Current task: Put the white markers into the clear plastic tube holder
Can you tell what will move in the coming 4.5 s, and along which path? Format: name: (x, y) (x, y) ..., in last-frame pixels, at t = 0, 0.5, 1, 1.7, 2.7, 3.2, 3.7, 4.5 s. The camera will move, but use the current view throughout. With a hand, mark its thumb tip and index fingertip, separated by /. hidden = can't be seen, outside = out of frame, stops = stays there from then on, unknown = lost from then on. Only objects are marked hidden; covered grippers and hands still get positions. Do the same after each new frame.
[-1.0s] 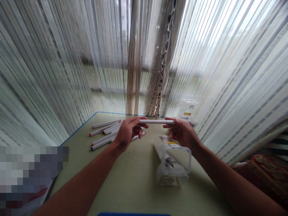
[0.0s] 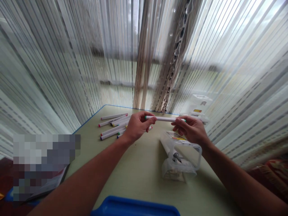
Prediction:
left hand: (160, 118)/(155, 118) (160, 119)/(156, 119) (156, 115)/(156, 116) (151, 113)/(155, 114) (160, 121)/(155, 119) (159, 118)/(156, 118) (155, 113)/(155, 114) (152, 112)/(154, 113)
right hand: (176, 120)/(176, 120) (176, 121)/(175, 119) (180, 117)/(175, 116) (183, 115)/(176, 115) (176, 121)/(175, 119) (177, 120)/(176, 118) (180, 116)/(176, 116) (183, 115)/(177, 115)

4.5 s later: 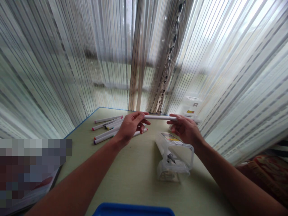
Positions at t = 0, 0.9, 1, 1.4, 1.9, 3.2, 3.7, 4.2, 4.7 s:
left hand: (146, 114)/(149, 115) (154, 122)/(149, 121) (153, 122)/(149, 121) (150, 118)/(149, 119) (145, 114)/(148, 116) (155, 123)/(148, 121) (153, 120)/(148, 120) (149, 116)/(149, 118) (148, 114)/(149, 117)
right hand: (176, 116)/(171, 116) (170, 122)/(171, 121) (170, 121)/(171, 121) (172, 119)/(170, 120) (175, 117)/(170, 118) (170, 122)/(170, 121) (171, 120)/(170, 119) (174, 117)/(170, 118) (173, 118)/(171, 119)

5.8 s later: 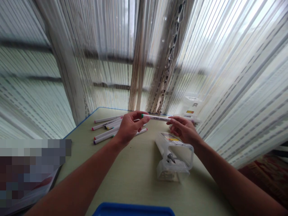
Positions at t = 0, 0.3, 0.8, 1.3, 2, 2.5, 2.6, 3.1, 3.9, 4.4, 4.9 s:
white marker with green ends: (157, 118) (159, 120) (162, 123) (159, 119) (161, 120) (161, 121) (161, 121) (159, 119) (158, 121) stops
left hand: (151, 120)/(149, 116) (159, 127)/(155, 119) (164, 132)/(159, 123) (157, 124)/(154, 119) (152, 122)/(149, 122) (153, 123)/(150, 122) (153, 123)/(150, 122) (153, 120)/(149, 120) (150, 118)/(151, 119) stops
right hand: (171, 120)/(169, 119) (169, 121)/(166, 119) (168, 123)/(164, 120) (169, 122)/(166, 120) (172, 125)/(171, 118) (173, 127)/(172, 119) (172, 127)/(172, 119) (172, 121)/(171, 118) stops

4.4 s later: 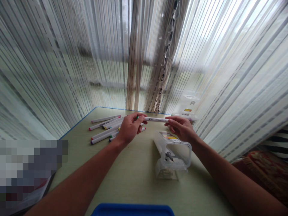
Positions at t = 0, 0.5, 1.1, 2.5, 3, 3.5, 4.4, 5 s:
white marker with green ends: (155, 119) (155, 120) (156, 120) (158, 119) (185, 115) (221, 176) (204, 168) (184, 158)
left hand: (147, 116)/(148, 118) (147, 117)/(147, 118) (147, 118)/(147, 118) (146, 113)/(146, 124) (138, 110)/(146, 119) (146, 117)/(150, 124) (154, 125)/(155, 127) (155, 128)/(157, 129)
right hand: (168, 121)/(165, 119) (169, 121)/(166, 119) (167, 125)/(165, 119) (171, 119)/(169, 117) (205, 123)/(203, 115) (285, 214)/outside (240, 202)/(228, 188) (199, 176)/(193, 167)

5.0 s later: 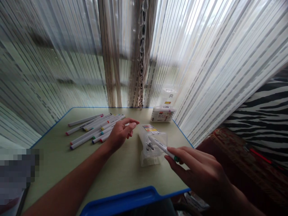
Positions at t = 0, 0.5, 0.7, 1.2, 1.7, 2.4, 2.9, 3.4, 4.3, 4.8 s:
white marker with green ends: (160, 147) (157, 144) (156, 143) (155, 143) stops
right hand: (172, 159)/(167, 153) (164, 152)/(160, 148) (160, 153)/(159, 148) (159, 153)/(156, 146) (161, 153)/(156, 146) (161, 152)/(159, 149) (158, 152)/(158, 148) (158, 152)/(158, 149) (159, 156)/(157, 146) (175, 127)/(176, 135)

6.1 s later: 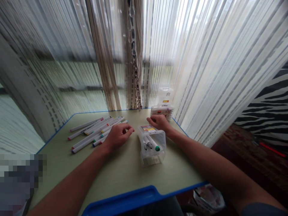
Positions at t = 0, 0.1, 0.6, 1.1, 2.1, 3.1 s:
white marker with red ends: (132, 130) (132, 130) (132, 130) (132, 130) (122, 134) (140, 119)
left hand: (133, 130)/(133, 133) (134, 130)/(133, 134) (133, 129)/(133, 132) (132, 125)/(131, 129) (125, 134)/(125, 135) (139, 123)/(142, 115)
right hand: (147, 119)/(154, 126) (147, 119)/(153, 126) (146, 117)/(151, 124) (146, 116)/(150, 123) (146, 116)/(149, 125) (147, 116)/(146, 114)

